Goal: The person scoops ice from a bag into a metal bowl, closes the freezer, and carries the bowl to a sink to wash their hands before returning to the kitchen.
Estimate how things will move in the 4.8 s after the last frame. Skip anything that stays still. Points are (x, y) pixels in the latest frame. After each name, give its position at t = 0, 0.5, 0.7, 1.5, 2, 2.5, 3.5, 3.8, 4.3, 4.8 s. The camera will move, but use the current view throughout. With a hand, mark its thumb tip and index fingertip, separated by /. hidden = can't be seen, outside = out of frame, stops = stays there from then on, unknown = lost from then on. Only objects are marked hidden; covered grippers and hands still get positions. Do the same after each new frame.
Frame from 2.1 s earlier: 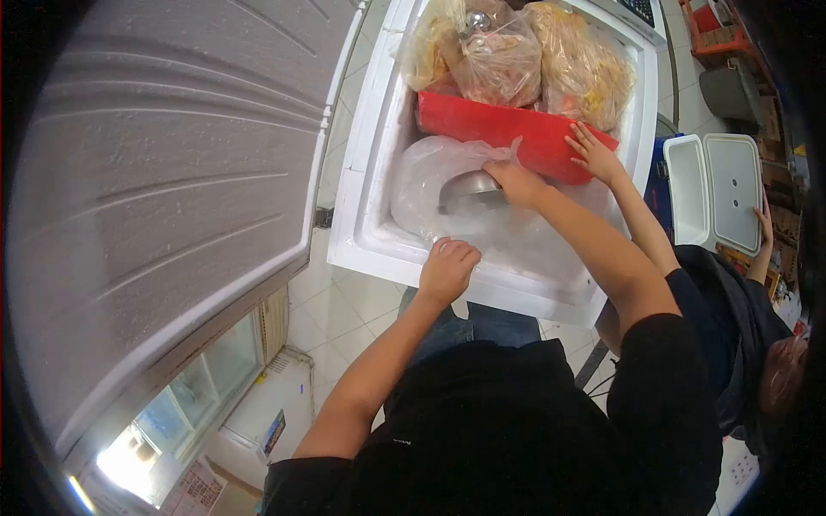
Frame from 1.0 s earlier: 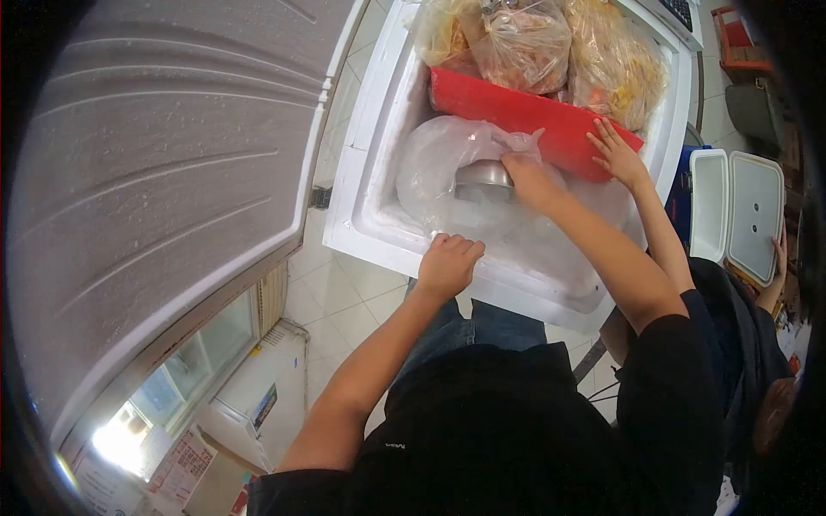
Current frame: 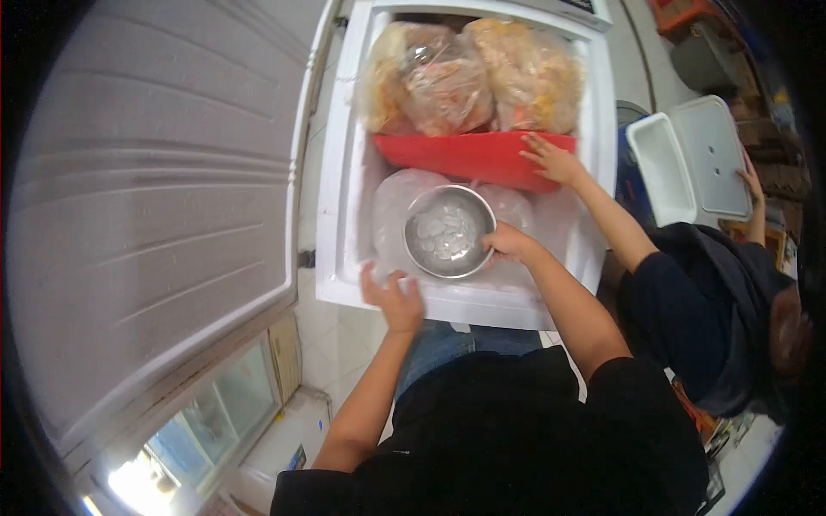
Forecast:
stainless steel bowl: (449, 231) (661, 148) (687, 152) (458, 226) (429, 214) (426, 197) (414, 212) (433, 215) (400, 218) (400, 226)
open clear plastic bag of ice: (403, 213) (403, 213) (403, 213) (403, 213) (403, 213) (422, 222) (416, 228) (415, 225) (416, 227) (409, 232)
left hand: (415, 279)/(403, 270) (417, 279)/(406, 253) (417, 282)/(404, 255) (377, 265)/(363, 223) (424, 296)/(416, 264) (461, 254)/(461, 252) (452, 258)/(455, 257) (451, 251)/(453, 246) (448, 279)/(448, 279) (445, 277)/(446, 272)
right hand: (482, 246)/(472, 234) (644, 181)/(639, 167) (669, 165)/(673, 143) (500, 235)/(496, 201) (450, 202)/(437, 186) (450, 190)/(444, 174) (432, 196)/(429, 191) (457, 200)/(442, 181) (422, 194)/(410, 181) (414, 211)/(404, 207)

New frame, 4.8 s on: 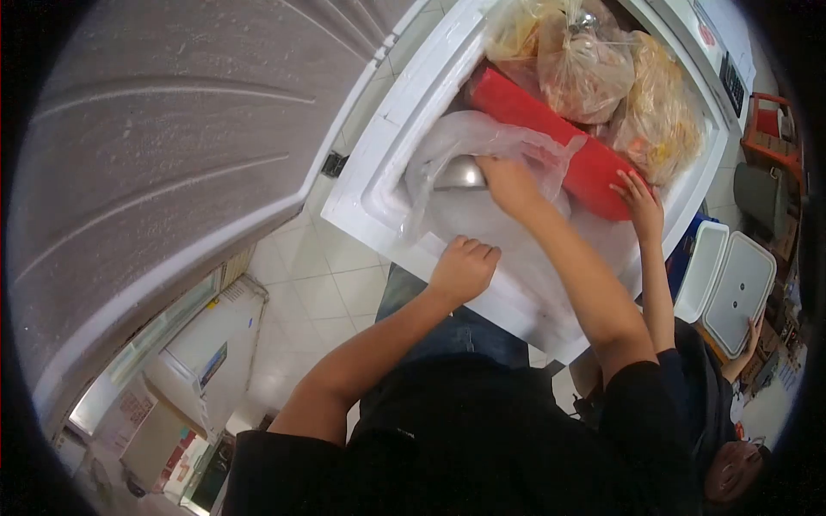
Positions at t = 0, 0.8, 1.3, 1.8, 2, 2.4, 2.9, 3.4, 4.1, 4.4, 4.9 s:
stainless steel bowl: (462, 175) (488, 181) (495, 183) (470, 165) (502, 174) (524, 166) (499, 234) (363, 293) (380, 303) (376, 300) (387, 306)
small metal scoop: (582, 22) (582, 22) (582, 22) (582, 22) (582, 22) (564, 25) (652, 97) (480, 209) (476, 161) (479, 164) (468, 165)
left hand: (491, 262)/(493, 256) (490, 265)/(499, 254) (493, 263)/(493, 263) (499, 261)/(501, 254) (504, 250)/(511, 223) (506, 165)/(532, 147) (423, 265)/(422, 273) (315, 326)/(313, 343) (332, 329)/(325, 346) (331, 324)/(324, 341) (342, 316)/(329, 341)
right hand: (488, 169)/(478, 157) (519, 174)/(513, 164) (532, 185)/(522, 161) (509, 185)/(514, 145) (612, 90)/(613, 80) (574, 44)/(576, 26) (721, 127)/(702, 121) (482, 174)/(489, 194) (487, 150)/(495, 165) (487, 171)/(487, 179) (469, 162)/(479, 170)

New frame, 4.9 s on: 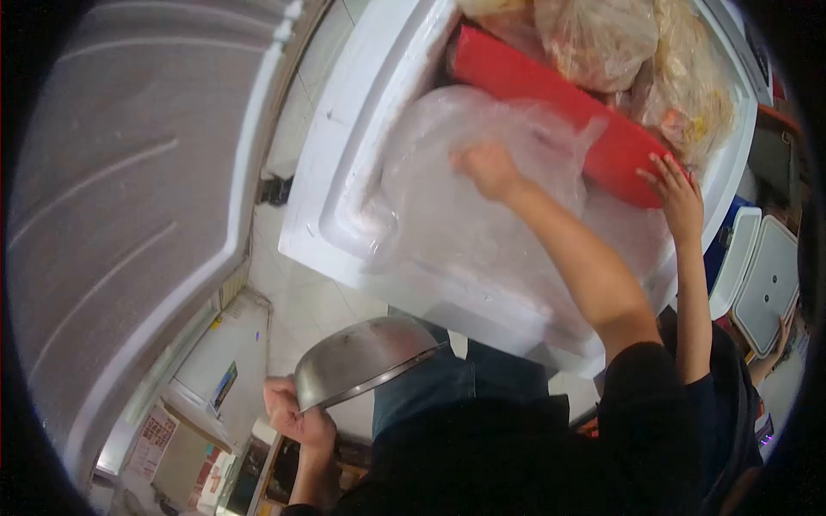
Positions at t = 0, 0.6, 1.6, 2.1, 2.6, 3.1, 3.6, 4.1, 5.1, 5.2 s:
stainless steel bowl: (365, 362) (379, 369) (395, 385) (406, 390) (409, 381) (412, 389) (423, 391) (423, 395) (419, 395) (417, 401)
small metal scoop: (458, 157) (485, 147) (449, 163) (454, 148) (459, 135) (463, 123) hidden hidden hidden hidden
left hand: (312, 381)/(302, 410) (321, 388)/(308, 415) (335, 387)/(320, 409) (351, 386)/(328, 408) (354, 380)/(335, 403) (357, 379)/(334, 397) (372, 388)/(346, 404) (366, 400)/(347, 406) (361, 402)/(346, 403) (357, 403)/(345, 406)
right hand: (456, 158)/(472, 167) (478, 139)/(485, 145) (449, 156)/(458, 169) (420, 146)/(424, 157) (437, 142)/(431, 149) (450, 121)/(446, 129) (433, 147)/(435, 150) (449, 142)/(447, 140) (447, 140)/(437, 132) (451, 133)/(440, 127)

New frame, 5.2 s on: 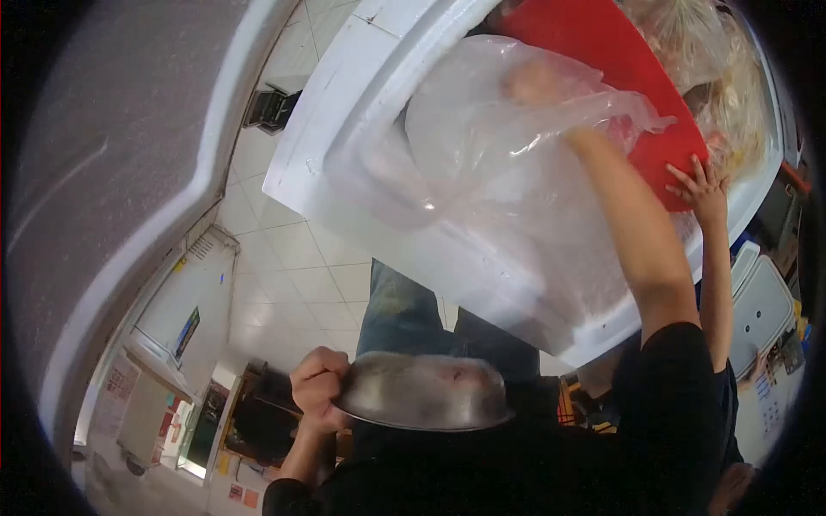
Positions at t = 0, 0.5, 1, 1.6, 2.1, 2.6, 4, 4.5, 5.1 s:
stainless steel bowl: (425, 392) (429, 385) (440, 377) (410, 326) (642, 312) (619, 317) (530, 141) (476, 120) (654, 276)
small metal scoop: hidden (543, 122) (571, 158) outside outside stops
open clear plastic bag of ice: (506, 133) (506, 133) (506, 133) (506, 133) (506, 133) (495, 121) (491, 129) (505, 118) (551, 171)
left hand: (355, 395)/(334, 392) (366, 377)/(339, 388) (354, 392)/(335, 401) (382, 380)/(355, 301) (619, 320)/(637, 235) (554, 192)/(538, 198) (568, 242)/(572, 231) (495, 220)/(511, 183) (431, 340)/(472, 269)
right hand: (507, 81)/(493, 71) (527, 107)/(520, 114) (699, 224)/(661, 228) unknown

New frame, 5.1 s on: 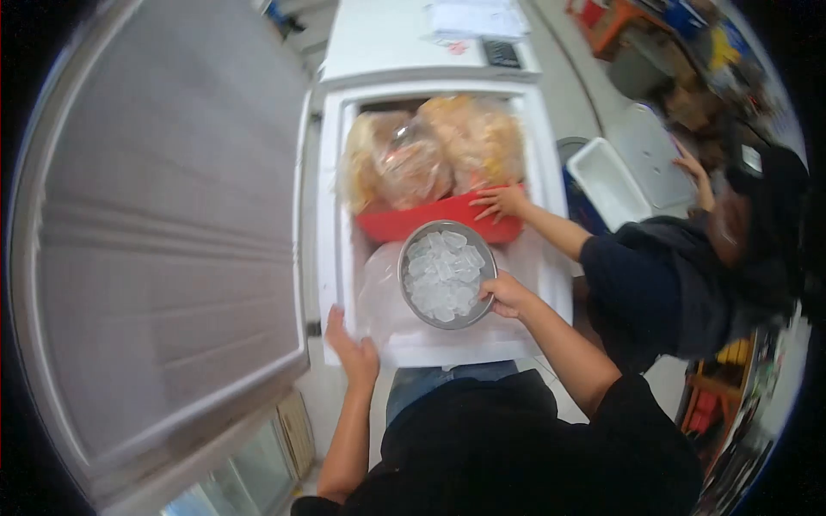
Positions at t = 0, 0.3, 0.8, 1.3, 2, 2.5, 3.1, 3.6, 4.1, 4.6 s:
stainless steel bowl: (447, 275) (540, 178) (638, 179) (539, 183) (551, 237) (458, 279) (396, 277) (386, 301) (421, 295) (395, 294)
open clear plastic bag of ice: (387, 286) (387, 286) (387, 286) (387, 286) (413, 285) (399, 291) (394, 293) (389, 290) (395, 289) (391, 282)
left hand: (363, 340)/(342, 311) (360, 353)/(346, 321) (371, 366)/(362, 338) (420, 330)/(408, 303) (418, 337)/(414, 320) (433, 331)/(427, 311) (426, 336)/(427, 331) (426, 339)/(428, 333) (431, 334)/(431, 326) (432, 336)/(431, 328)
right hand: (480, 294)/(467, 277) (537, 222)/(532, 202) (637, 198)/(652, 194) (559, 225)/(577, 203) (567, 266)/(574, 250) (499, 286)/(491, 258) (406, 271)/(396, 266) (403, 289)/(390, 277) (431, 276)/(416, 272) (421, 295)/(414, 290)

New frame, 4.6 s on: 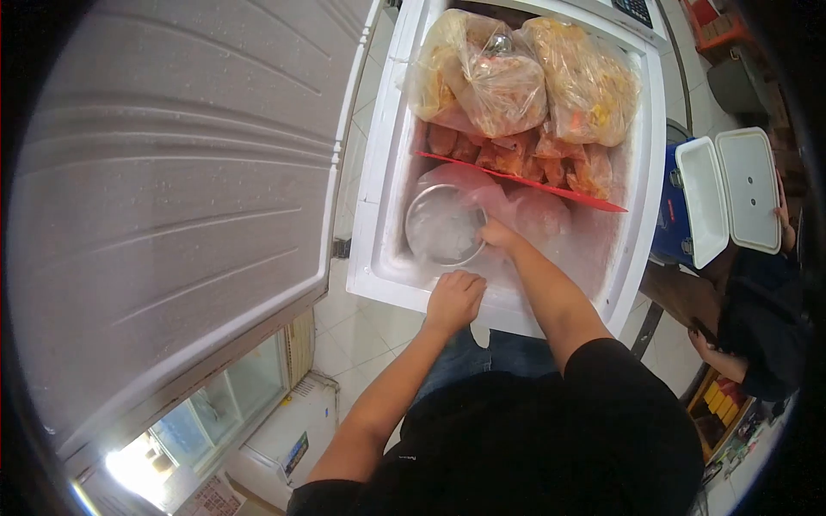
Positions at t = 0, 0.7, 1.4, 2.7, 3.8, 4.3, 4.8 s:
stainless steel bowl: (447, 224) (688, 231) (741, 201) (476, 240) (453, 226) (679, 207) (714, 211)
open clear plastic bag of ice: (454, 217) (559, 296) (559, 296) (433, 230) (442, 223) (473, 229) (470, 214)
right hand: (477, 235)/(469, 225) (694, 278)/(695, 275) (737, 239)/(759, 226) (481, 229)/(471, 224) (483, 242)/(479, 235) (683, 253)/(680, 247) (718, 242)/(734, 229)

